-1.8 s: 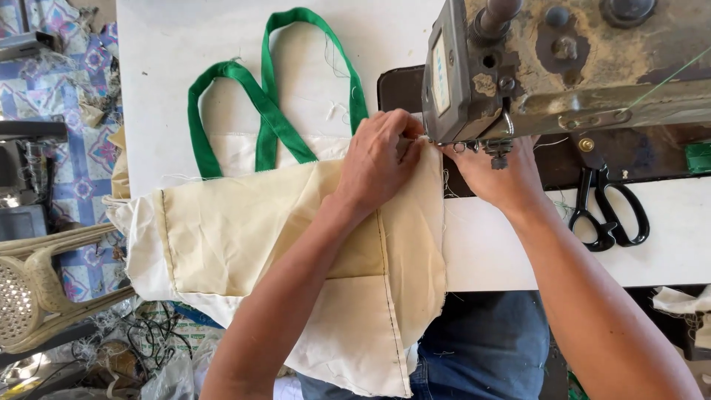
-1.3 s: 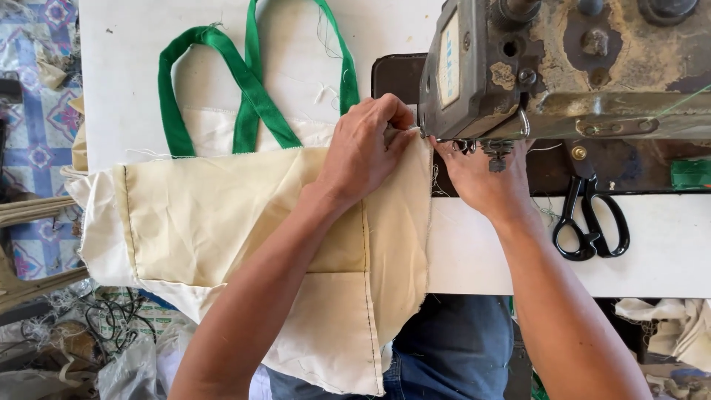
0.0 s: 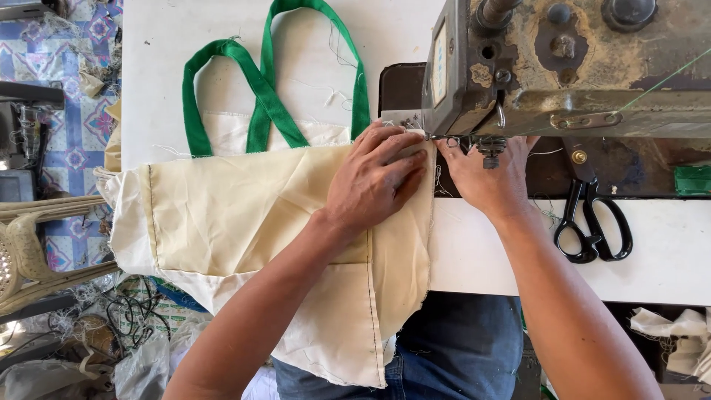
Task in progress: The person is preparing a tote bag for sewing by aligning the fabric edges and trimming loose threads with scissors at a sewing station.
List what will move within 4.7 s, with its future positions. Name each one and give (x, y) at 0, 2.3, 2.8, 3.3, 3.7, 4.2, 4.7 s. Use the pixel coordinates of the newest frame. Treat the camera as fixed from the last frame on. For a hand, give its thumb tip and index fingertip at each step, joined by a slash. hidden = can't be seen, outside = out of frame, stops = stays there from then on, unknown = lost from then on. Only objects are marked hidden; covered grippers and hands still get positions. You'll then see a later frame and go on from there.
cream tote bag with green handles: (289, 220) (286, 227) (286, 222) (290, 231) (292, 249) (293, 246) (293, 277)
left hand: (425, 166)/(430, 156) (422, 166)/(426, 164) (420, 162)/(426, 158) (357, 376)/(366, 365) (321, 382)/(332, 371) (372, 379)/(373, 375) (355, 395)/outside

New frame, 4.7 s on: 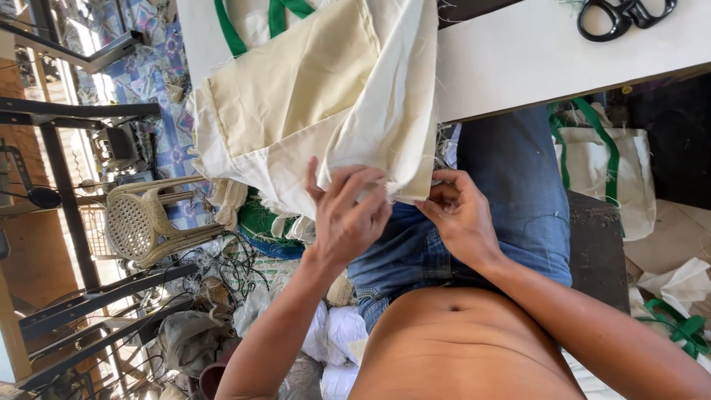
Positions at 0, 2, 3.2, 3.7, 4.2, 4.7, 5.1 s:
cream tote bag with green handles: (318, 98) (304, 103) (312, 93) (304, 99) (258, 120) (260, 115) (275, 96)
left hand: (386, 189)/(383, 196) (346, 167)/(341, 172) (350, 174)/(348, 169) (365, 180)/(365, 174) (337, 180)/(344, 176) (327, 177)/(329, 180) (315, 163)/(317, 164)

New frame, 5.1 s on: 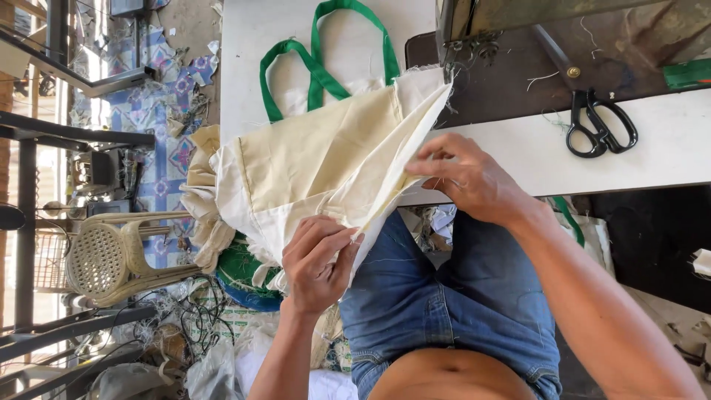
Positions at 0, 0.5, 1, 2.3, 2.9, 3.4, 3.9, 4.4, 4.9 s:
cream tote bag with green handles: (324, 169) (322, 163) (317, 161) (316, 157) (318, 155) (319, 158) (320, 157) (327, 159) (332, 167)
left hand: (357, 232)/(359, 234) (351, 233)/(348, 231) (349, 227)/(345, 229) (337, 221)/(330, 223) (358, 234)/(361, 229) (380, 248)/(379, 244) (391, 249)/(391, 248) (403, 254)/(404, 256) (393, 239)/(367, 199)
right hand: (419, 183)/(408, 170) (427, 156)/(427, 152) (418, 152)/(417, 142) (399, 130)/(403, 123) (417, 132)/(421, 132) (431, 149)/(425, 146) (440, 140)/(433, 144) (436, 147)/(428, 150) (436, 149)/(438, 162)

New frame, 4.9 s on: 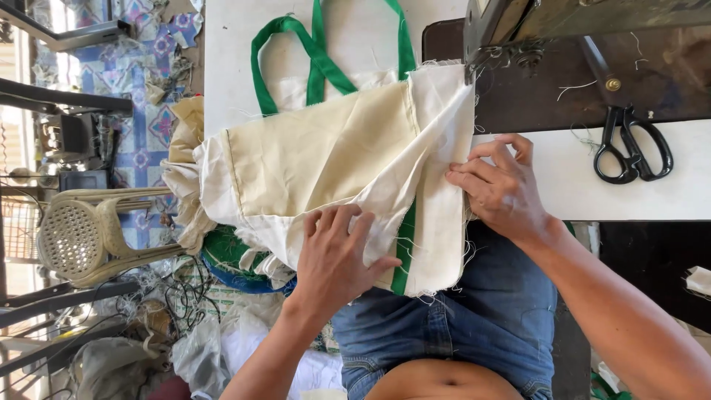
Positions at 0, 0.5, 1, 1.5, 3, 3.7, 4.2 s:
cream tote bag with green handles: (333, 178) (347, 171) (345, 171) (344, 172) (350, 145) (344, 130) (341, 113)
left hand: (397, 261)/(371, 217) (435, 273)/(429, 273) (455, 246)/(453, 237) (407, 156)/(399, 166) (450, 152)/(469, 129) (450, 120)/(470, 97) (455, 97)/(464, 80)
right hand: (452, 165)/(452, 180) (454, 170)/(475, 186) (460, 181)/(472, 192) (459, 180)/(471, 189) (464, 166)/(460, 172) (488, 126)/(469, 138) (499, 108)/(474, 116)

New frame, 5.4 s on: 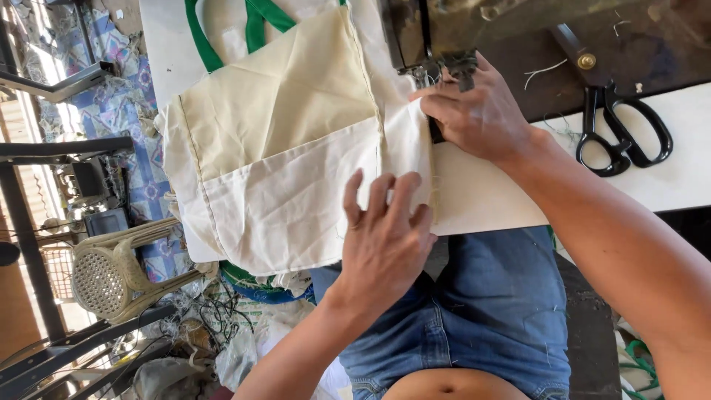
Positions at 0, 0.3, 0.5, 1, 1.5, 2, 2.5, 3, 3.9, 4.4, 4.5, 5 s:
cream tote bag with green handles: (294, 133) (305, 135) (305, 133) (299, 139) (296, 137) (293, 135) (295, 134) (291, 131) (279, 145) (283, 146) stops
left hand: (419, 222)/(411, 227) (409, 212)/(411, 237) (412, 224)/(415, 234) (422, 214)/(423, 237) (398, 232)/(398, 257) (385, 219)/(378, 239) (386, 214)/(377, 237) (396, 224)/(396, 246) (427, 224)/(413, 244) (421, 221)/(408, 243) (422, 221)/(410, 239) (415, 224)/(406, 236)
right hand: (440, 90)/(430, 106) (441, 85)/(437, 109) (438, 90)/(428, 107) (433, 85)/(434, 107) (427, 90)/(418, 97) (433, 93)/(420, 103) (424, 100)/(425, 99) (439, 90)/(429, 97) (422, 91)/(426, 110) (419, 110)/(446, 128) (423, 111)/(432, 121) (444, 155)/(425, 112)

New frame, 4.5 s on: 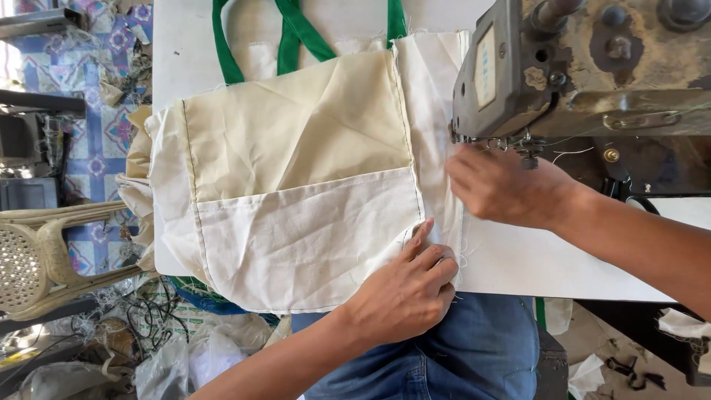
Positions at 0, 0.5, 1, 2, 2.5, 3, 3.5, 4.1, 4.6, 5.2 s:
cream tote bag with green handles: (309, 169) (310, 167) (318, 167) (319, 167) (321, 165) (316, 163) (314, 161) (315, 138) (321, 142) (332, 143)
left hand: (446, 277)/(429, 293) (438, 279)/(424, 289) (444, 286)/(430, 296) (462, 206)/(454, 168) (452, 204)/(450, 176) (445, 208)/(452, 171) (445, 200)/(450, 160) (450, 178)/(454, 141) (440, 239)/(456, 196) (441, 257)/(434, 251)
right hand: (462, 165)/(467, 176) (469, 210)/(459, 165) (471, 189)/(458, 163) (464, 186)/(458, 172) (466, 198)/(458, 188) (460, 199)/(453, 188) (458, 186)/(452, 180) (460, 169)/(455, 165) (473, 184)/(465, 162) (457, 233)/(471, 241)

